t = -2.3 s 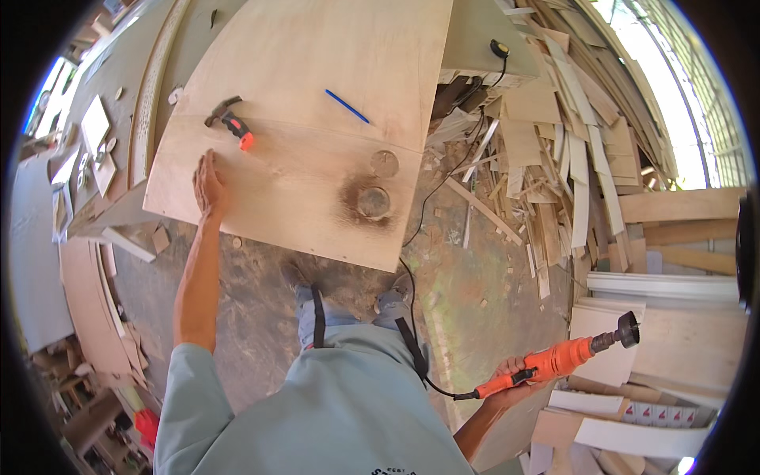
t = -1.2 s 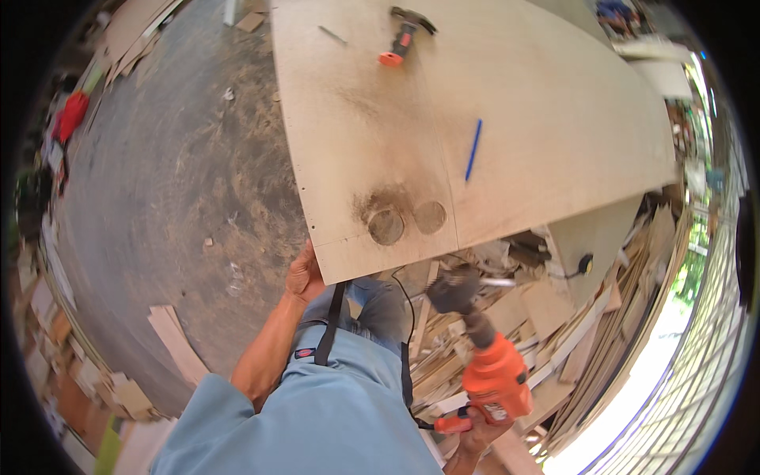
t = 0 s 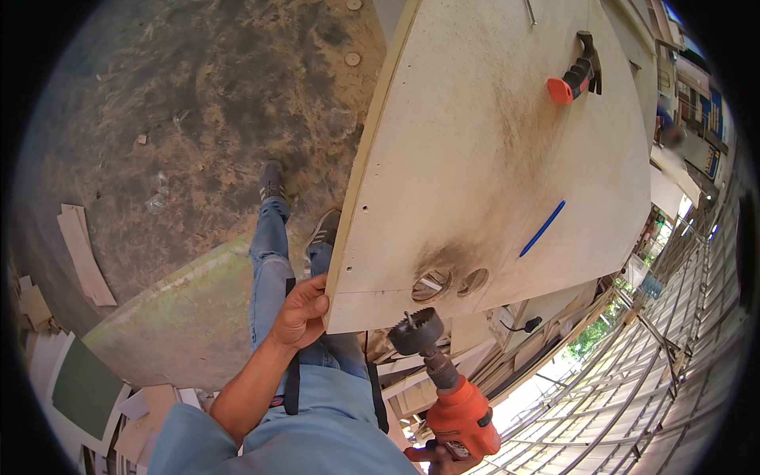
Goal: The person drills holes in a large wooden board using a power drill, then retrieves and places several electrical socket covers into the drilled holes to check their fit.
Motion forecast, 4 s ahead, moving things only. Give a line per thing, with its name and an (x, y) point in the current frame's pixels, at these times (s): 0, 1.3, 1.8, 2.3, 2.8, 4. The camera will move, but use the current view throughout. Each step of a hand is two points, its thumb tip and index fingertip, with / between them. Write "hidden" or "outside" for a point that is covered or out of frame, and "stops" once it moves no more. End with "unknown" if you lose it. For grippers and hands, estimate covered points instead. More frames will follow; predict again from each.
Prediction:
orange power drill with hole saw: (458, 410) (462, 415) (469, 422) stops
left hand: (322, 300)/(348, 275) (331, 304)/(354, 281) (334, 309)/(356, 290) stops
right hand: (423, 431)/(455, 413) (429, 457)/(465, 436) (430, 458)/(466, 440) (432, 461)/(467, 447) (434, 462)/(466, 450) (450, 456)/(479, 451)

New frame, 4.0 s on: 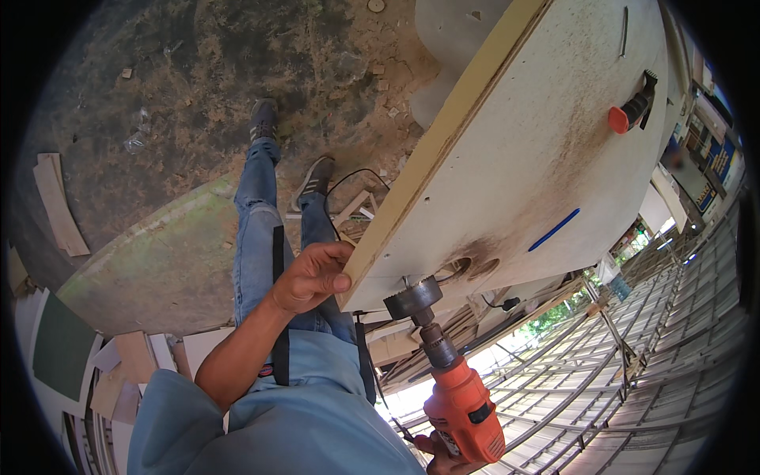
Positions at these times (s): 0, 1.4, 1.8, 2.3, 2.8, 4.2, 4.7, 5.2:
orange power drill with hole saw: (458, 398) (447, 406) (434, 403) (444, 392) (445, 383) (417, 367) (433, 378) (435, 380)
left hand: (341, 283)/(364, 261) (315, 203)/(349, 198) outside/(465, 432) (462, 464)/(480, 437) (468, 464)/(485, 436) unknown
right hand: (435, 429)/(461, 426) (414, 457)/(488, 412) (399, 452)/(473, 410) (400, 468)/(462, 416) (398, 459)/(455, 408) (388, 458)/(438, 407) (385, 453)/(445, 399) (388, 453)/(445, 399)

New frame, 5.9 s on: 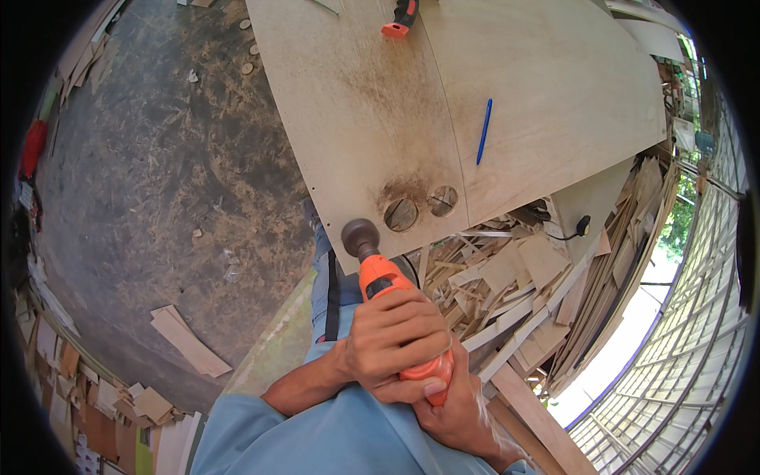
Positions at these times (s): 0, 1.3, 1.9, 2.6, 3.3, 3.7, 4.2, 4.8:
orange power drill with hole saw: (388, 290) (388, 287) (389, 284) (383, 278) (416, 312) (424, 315) (409, 292) (398, 276)
blue pen: (484, 131) (484, 131) (484, 131) (484, 131) (490, 141) (498, 43) outside outside
left hand: (444, 380)/(444, 339) (446, 376)/(444, 333) (446, 375)/(445, 329) (435, 368)/(436, 320) (433, 341)/(430, 300) (436, 327)/(432, 285) (454, 329)/(449, 295) (467, 339)/(461, 307)
right hand: (408, 386)/(448, 321) (409, 384)/(448, 317) (410, 382)/(449, 315) (407, 381)/(444, 309) (478, 157)/(489, 155) (502, 58)/(508, 56) (462, 372)/(461, 306) (437, 353)/(458, 304)

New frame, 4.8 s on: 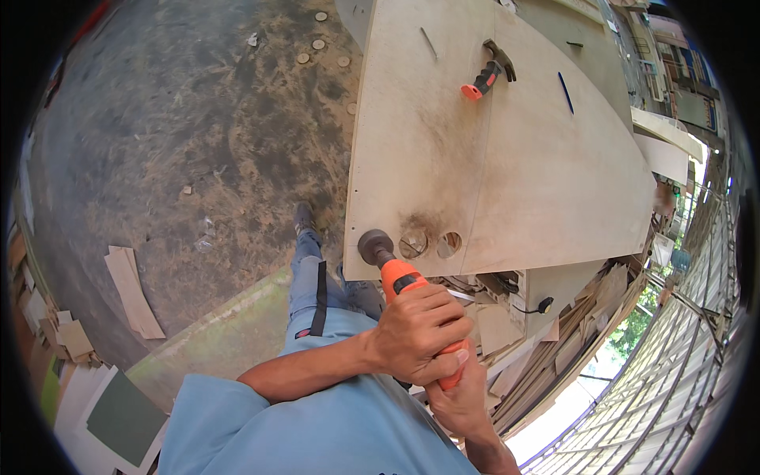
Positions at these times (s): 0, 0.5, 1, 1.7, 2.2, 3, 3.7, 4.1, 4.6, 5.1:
left hand: (461, 354)/(461, 328) (451, 361)/(457, 332) (450, 362)/(456, 333) (447, 364)/(450, 335) (444, 365)/(448, 329) (443, 366)/(446, 330) (447, 363)/(447, 332) (450, 363)/(451, 332) (452, 360)/(456, 328) (456, 355)/(458, 326)
right hand: (419, 369)/(445, 331) (420, 371)/(438, 343) (419, 370)/(438, 345) (414, 374)/(436, 337) (412, 377)/(439, 330) (410, 376)/(437, 333) stops

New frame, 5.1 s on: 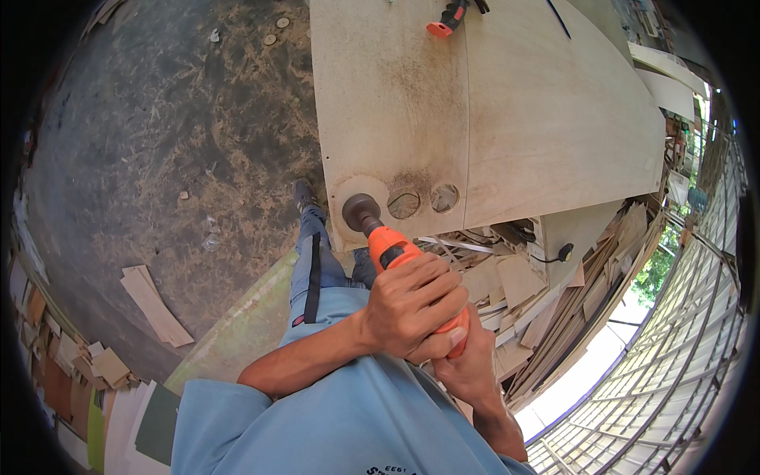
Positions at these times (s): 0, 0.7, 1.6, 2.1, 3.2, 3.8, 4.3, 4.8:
left hand: (458, 328)/(456, 294) (454, 333)/(456, 299) (443, 343)/(446, 306) (439, 345)/(441, 308) (448, 343)/(449, 304) (457, 333)/(458, 299) (466, 325)/(464, 288) (469, 320)/(464, 285)
right hand: (427, 338)/(445, 304) (422, 339)/(441, 308) (407, 344)/(431, 318) (406, 347)/(429, 319) (418, 346)/(437, 309) (432, 340)/(445, 307) (441, 334)/(450, 307) (441, 333)/(451, 296)

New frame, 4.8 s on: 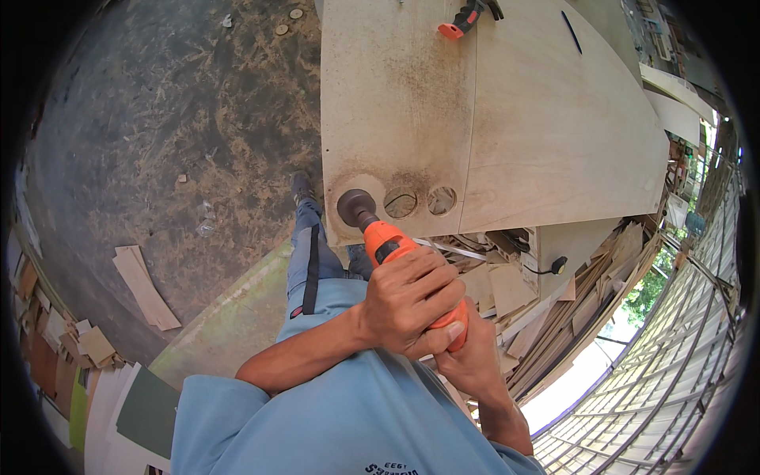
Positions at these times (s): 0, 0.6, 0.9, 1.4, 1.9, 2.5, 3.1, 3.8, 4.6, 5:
left hand: (457, 324)/(455, 288) (461, 320)/(458, 286) (461, 323)/(457, 288) (452, 328)/(452, 294) (453, 329)/(453, 298) (454, 328)/(455, 295) (454, 332)/(453, 298) (455, 331)/(457, 299) (445, 336)/(446, 304) (439, 338)/(442, 301)
right hand: (428, 335)/(441, 299) (433, 329)/(442, 307) (428, 333)/(438, 305) (422, 336)/(434, 301) (416, 340)/(426, 315) (415, 343)/(423, 313) (421, 338)/(426, 317) (415, 340)/(423, 314) (406, 343)/(419, 316) (410, 344)/(420, 317)

